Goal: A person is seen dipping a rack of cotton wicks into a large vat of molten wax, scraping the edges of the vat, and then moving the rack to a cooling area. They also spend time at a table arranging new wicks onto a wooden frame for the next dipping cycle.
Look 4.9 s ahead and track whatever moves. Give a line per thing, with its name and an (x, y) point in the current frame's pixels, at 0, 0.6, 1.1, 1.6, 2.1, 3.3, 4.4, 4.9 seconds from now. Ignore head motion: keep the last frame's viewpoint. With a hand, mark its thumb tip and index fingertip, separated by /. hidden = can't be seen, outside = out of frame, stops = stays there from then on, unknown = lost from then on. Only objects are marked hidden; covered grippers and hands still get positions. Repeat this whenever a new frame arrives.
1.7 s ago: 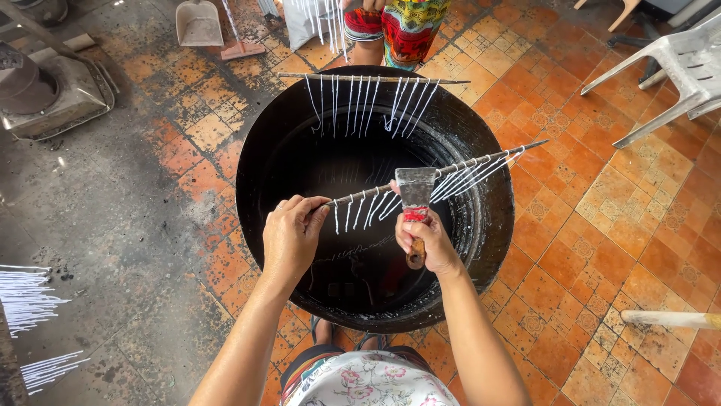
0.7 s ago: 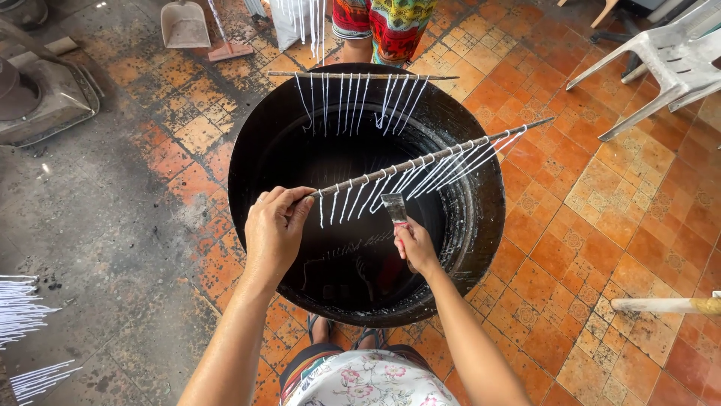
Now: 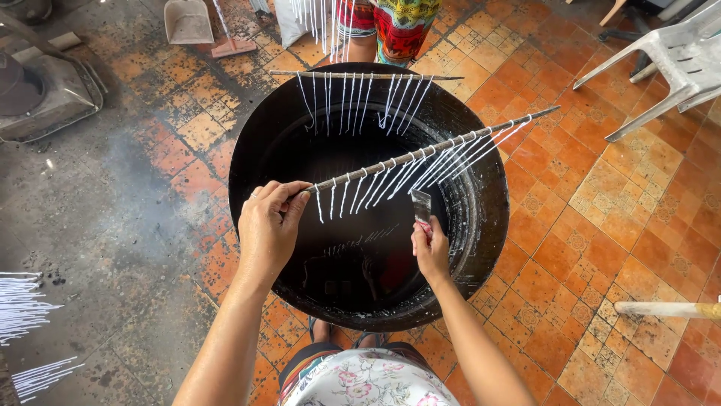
wooden stick with waxed wicks: (419, 155) (422, 147) (422, 145) (416, 146) (414, 150) (386, 146) outside outside
metal scraper with red and wooden handle: (425, 224) (412, 241) (415, 212) (490, 194) (466, 171) (483, 197) outside outside
left hand: (306, 193)/(308, 189) (306, 186)/(308, 182) (305, 184)/(309, 180) (303, 186)/(308, 182) (298, 189)/(306, 184) (262, 223)/(267, 219) unknown
right hand: (415, 227)/(413, 230) (407, 244)/(412, 250) (410, 215)/(414, 218) (472, 199)/(462, 173) (440, 175)/(444, 190) (460, 205)/(443, 186) outside unknown

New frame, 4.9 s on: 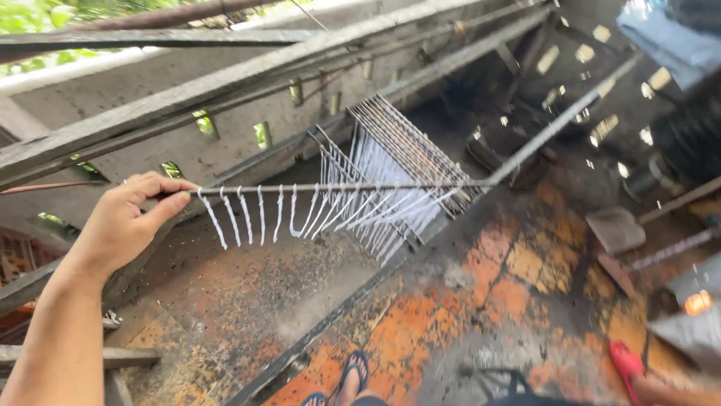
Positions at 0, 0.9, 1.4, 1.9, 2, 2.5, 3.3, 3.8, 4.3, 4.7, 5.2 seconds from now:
wooden stick with waxed wicks: (332, 187) (305, 216) (328, 227) (351, 214) (354, 215) (352, 208) (351, 205) stops
metal scraper with red and wooden handle: (428, 299) (418, 217) (421, 267) (418, 273) (417, 272) (416, 265) (414, 264) (417, 269) (432, 276) (445, 299) outside
left hand: (186, 201)/(196, 194) (206, 183)/(211, 184) (262, 158)/(268, 163) (298, 142)/(292, 138) (299, 141)/(294, 138) (297, 141)/(294, 134) (333, 196)/(339, 177) (330, 199)/(338, 178) (314, 244)/(318, 229) (309, 265)/(312, 254) (361, 293)/(373, 287)

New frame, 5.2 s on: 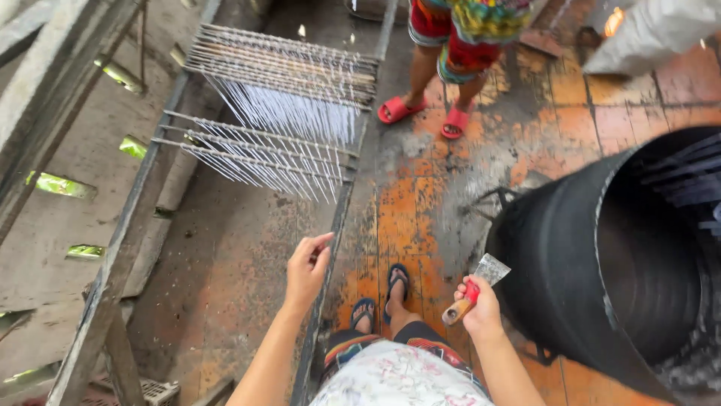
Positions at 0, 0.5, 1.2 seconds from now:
metal scraper with red and wooden handle: (473, 290) outside outside
left hand: (327, 247)/(333, 234) (511, 336)/(524, 331) outside
right hand: (472, 270)/(468, 277) outside outside

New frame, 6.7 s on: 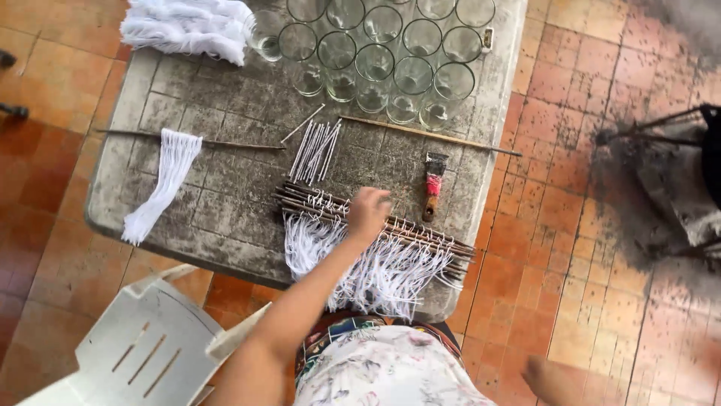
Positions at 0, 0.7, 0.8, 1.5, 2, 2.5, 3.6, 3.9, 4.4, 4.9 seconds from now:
left hand: (388, 204)/(387, 194) (279, 198)/(271, 196) (280, 198)/(273, 198) (276, 201)/(271, 200) (278, 201)/(274, 199) (275, 202)/(271, 198) (278, 196)/(270, 199) (278, 200)/(271, 196) (280, 203)/(268, 189) (277, 201)/(264, 189)

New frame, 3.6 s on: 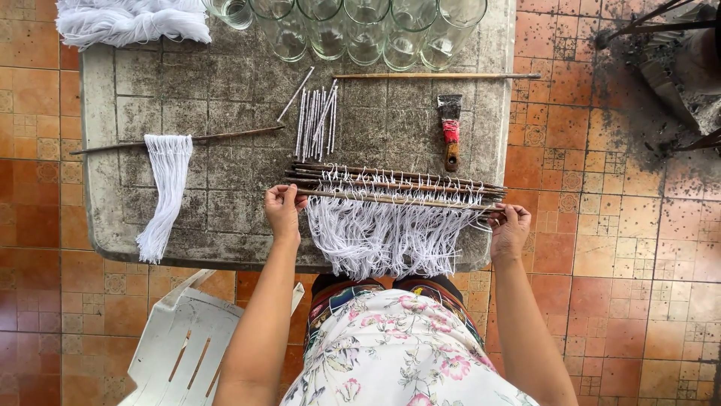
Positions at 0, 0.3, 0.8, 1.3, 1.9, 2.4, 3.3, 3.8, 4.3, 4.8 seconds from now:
bundle of sticks with unwaxed wicks: (399, 201) (399, 201) (394, 199) (396, 199) (405, 207) (529, 275) outside outside outside outside
left hand: (294, 185)/(287, 189) (295, 189)/(287, 186) (297, 191)/(280, 179) (295, 190)/(277, 180) (296, 182)/(283, 180) (415, 212)/(400, 210) outside outside outside (672, 143)/(666, 150)
right hand: (509, 205)/(514, 206) (505, 208)/(509, 204) (503, 204)/(511, 195) (508, 203)/(512, 202) (526, 220)/(523, 220) (659, 305)/(653, 302) outside outside outside outside

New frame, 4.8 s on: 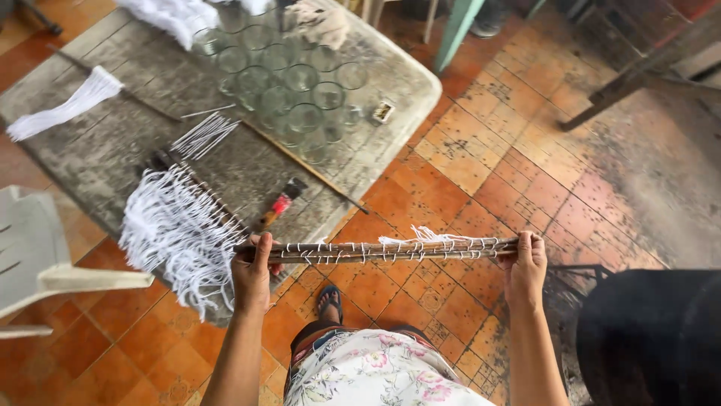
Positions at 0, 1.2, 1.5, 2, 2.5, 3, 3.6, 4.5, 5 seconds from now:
metal scraper with red and wooden handle: (282, 203) (286, 203) (305, 206) (642, 371) outside outside outside outside outside
bundle of sticks with unwaxed wicks: (383, 250) (283, 280) (303, 275) (471, 256) outside outside outside outside outside
left hand: (266, 235)/(279, 248) (185, 295)/(197, 302) (211, 266)/(219, 279) (396, 194)/(394, 207) (705, 155)/(686, 163) outside outside outside outside
right hand: (528, 237)/(523, 238) (253, 210)/(269, 192) (295, 210)/(301, 198) (655, 342)/(662, 346) outside outside outside outside outside

